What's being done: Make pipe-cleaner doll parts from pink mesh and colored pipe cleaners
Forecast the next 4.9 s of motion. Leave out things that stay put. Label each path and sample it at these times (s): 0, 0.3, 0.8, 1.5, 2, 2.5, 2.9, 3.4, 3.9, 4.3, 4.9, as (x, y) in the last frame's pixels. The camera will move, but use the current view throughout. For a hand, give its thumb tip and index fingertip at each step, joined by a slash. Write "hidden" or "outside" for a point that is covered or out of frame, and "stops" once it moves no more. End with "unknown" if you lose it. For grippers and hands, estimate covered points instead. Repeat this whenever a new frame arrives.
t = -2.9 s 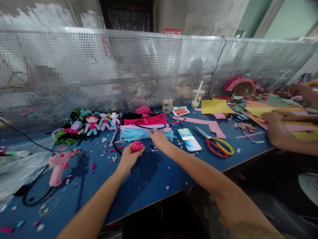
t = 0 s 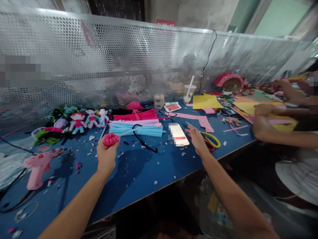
pink mesh piece: (110, 139) (110, 139) (109, 139) (113, 140) (113, 140) (117, 142) (119, 141) (121, 140) (121, 141) (120, 140) (124, 137)
light blue pipe cleaner: (128, 132) (127, 131) (126, 132) (127, 135) (127, 135) (133, 138) (130, 138) (125, 140) (131, 129) (129, 130) (134, 126)
black pipe cleaner: (142, 141) (141, 142) (138, 142) (139, 144) (138, 143) (136, 143) (139, 147) (139, 149) (140, 152) stops
left hand: (121, 139)/(117, 137) (120, 138)/(116, 137) (119, 138)/(115, 138) (123, 139)/(119, 138) (122, 139)/(119, 138) (123, 142)/(122, 140) unknown
right hand: (192, 127)/(187, 126) (178, 143)/(175, 140) (146, 172)/(144, 156) (187, 154)/(183, 153) (167, 165)/(163, 165) (143, 151)/(139, 141) (131, 132)/(127, 127) (124, 140)/(124, 133) (125, 136)/(126, 136) (123, 139)/(124, 133) (129, 132)/(127, 125)

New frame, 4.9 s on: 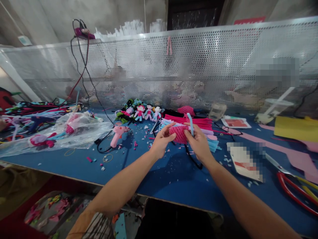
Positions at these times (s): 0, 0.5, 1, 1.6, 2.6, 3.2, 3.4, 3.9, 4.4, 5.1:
pink mesh piece: (179, 134) (176, 132) (178, 134) (175, 136) (177, 131) (176, 128) (172, 140) (170, 152) (167, 147) (166, 137)
light blue pipe cleaner: (192, 127) (187, 124) (186, 127) (182, 132) (192, 127) (189, 127) (188, 134) (182, 124) (178, 116) (188, 142)
black pipe cleaner: (190, 156) (189, 154) (192, 157) hidden (191, 156) (189, 155) (188, 153) (174, 129) (179, 128) (186, 128)
left hand: (178, 134)/(177, 125) (172, 129)/(171, 126) (174, 131)/(172, 129) (178, 133)/(179, 134) (172, 134)/(176, 128) (174, 138)/(173, 132) (168, 144)/(169, 140) (169, 157)/(174, 154) (166, 154)/(171, 150) (170, 141)/(173, 139)
right hand: (186, 131)/(184, 124) (181, 134)/(182, 124) (180, 136)/(181, 126) (179, 138)/(177, 129) (184, 136)/(181, 134) (183, 135)/(183, 127) (182, 138)/(184, 137) (184, 138)/(184, 139) (184, 122)/(183, 123) (177, 141)/(176, 138)

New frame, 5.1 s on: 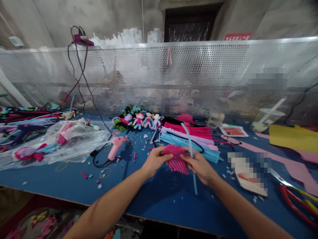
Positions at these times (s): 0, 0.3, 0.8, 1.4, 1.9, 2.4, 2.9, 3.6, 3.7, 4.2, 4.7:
pink mesh piece: (176, 159) (176, 158) (177, 157) (179, 150) (177, 155) (177, 156) (207, 140) stops
light blue pipe cleaner: (192, 155) (195, 154) (193, 154) (199, 155) (194, 158) (191, 156) (187, 148) (190, 147) (191, 148) (193, 153) (195, 154)
left hand: (174, 155)/(176, 152) (172, 156)/(175, 151) (170, 155)/(175, 152) (180, 153)/(174, 141) (185, 159)/(184, 152) (182, 162)/(178, 147) (178, 154)/(175, 145) (181, 157)/(182, 158) (180, 156)/(181, 157) (181, 156)/(179, 157) (182, 159)/(180, 159)
right hand: (180, 154)/(178, 150) (185, 155)/(180, 151) (182, 155)/(180, 147) (188, 151)/(186, 142) (181, 158)/(178, 149) (181, 157)/(180, 150) (187, 151)/(183, 149) (192, 149)/(188, 148) (191, 149)/(187, 148) (189, 150)/(185, 149) (189, 151)/(184, 153)

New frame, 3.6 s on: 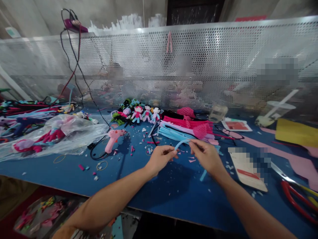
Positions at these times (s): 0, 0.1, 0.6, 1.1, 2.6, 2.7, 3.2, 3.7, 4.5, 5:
light blue pipe cleaner: (188, 141) (189, 142) (190, 147) (192, 148) (176, 147) (175, 147) (177, 143) (177, 140) (184, 151) (184, 153)
left hand: (177, 150)/(179, 152) (177, 150)/(178, 151) (177, 150)/(176, 151) (179, 153)/(177, 153) (178, 152)/(176, 149) (177, 151)/(175, 146) (175, 149)/(174, 146) (175, 147)/(177, 149) (180, 154)/(184, 156) (182, 157)/(183, 161)
right hand: (189, 143)/(186, 142) (188, 143)/(184, 142) (187, 144)/(183, 142) (186, 145)/(181, 147) (185, 146)/(186, 142) (184, 147)/(185, 143) (184, 147)/(183, 142) (181, 147)/(176, 141) (187, 142)/(185, 151) (187, 142)/(186, 152)

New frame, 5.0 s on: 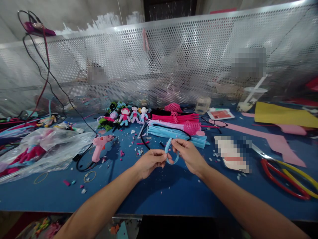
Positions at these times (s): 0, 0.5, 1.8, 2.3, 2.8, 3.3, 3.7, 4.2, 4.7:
light blue pipe cleaner: (171, 150) (167, 145) (166, 148) (165, 149) (165, 146) (165, 149) (162, 151) (165, 157) (166, 161)
left hand: (169, 154)/(171, 158) (165, 149)/(167, 152) (165, 150)/(164, 152) (163, 148)/(165, 149) (161, 146)/(162, 146) (150, 138)/(152, 143) (151, 139)/(151, 142) (160, 145)/(164, 148) (156, 141)/(162, 151)
right hand: (172, 139)/(173, 149) (172, 139)/(166, 141) (169, 143)/(166, 142) (169, 146)/(166, 142) (168, 147)/(165, 144) (181, 135)/(179, 137) (169, 154)/(165, 144) (169, 143)/(170, 149) (169, 144)/(171, 151)

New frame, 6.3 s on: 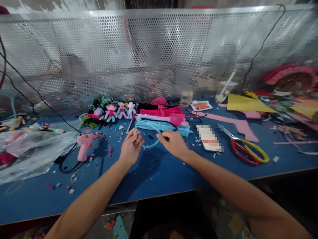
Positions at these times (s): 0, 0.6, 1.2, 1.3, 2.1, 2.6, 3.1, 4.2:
pink mesh piece: (177, 119) (177, 119) (177, 119) (177, 119) (177, 119) (177, 119) (177, 119) (142, 117)
light blue pipe cleaner: (152, 145) (156, 147) (158, 148) (158, 149) (161, 149) (157, 139) (174, 126) hidden
left hand: (138, 131)/(138, 135) (146, 135)/(147, 138) (154, 143)/(156, 146) (155, 144)/(157, 146) (157, 147)/(157, 148) (153, 141)/(152, 141) (148, 138)/(148, 133) (138, 131)/(142, 130)
right hand: (157, 136)/(164, 143) (161, 126)/(156, 132) (159, 137)/(157, 138) (160, 137)/(159, 140) (161, 136)/(158, 136) (160, 133)/(158, 136) (172, 118)/(174, 116) (150, 128)/(142, 122)

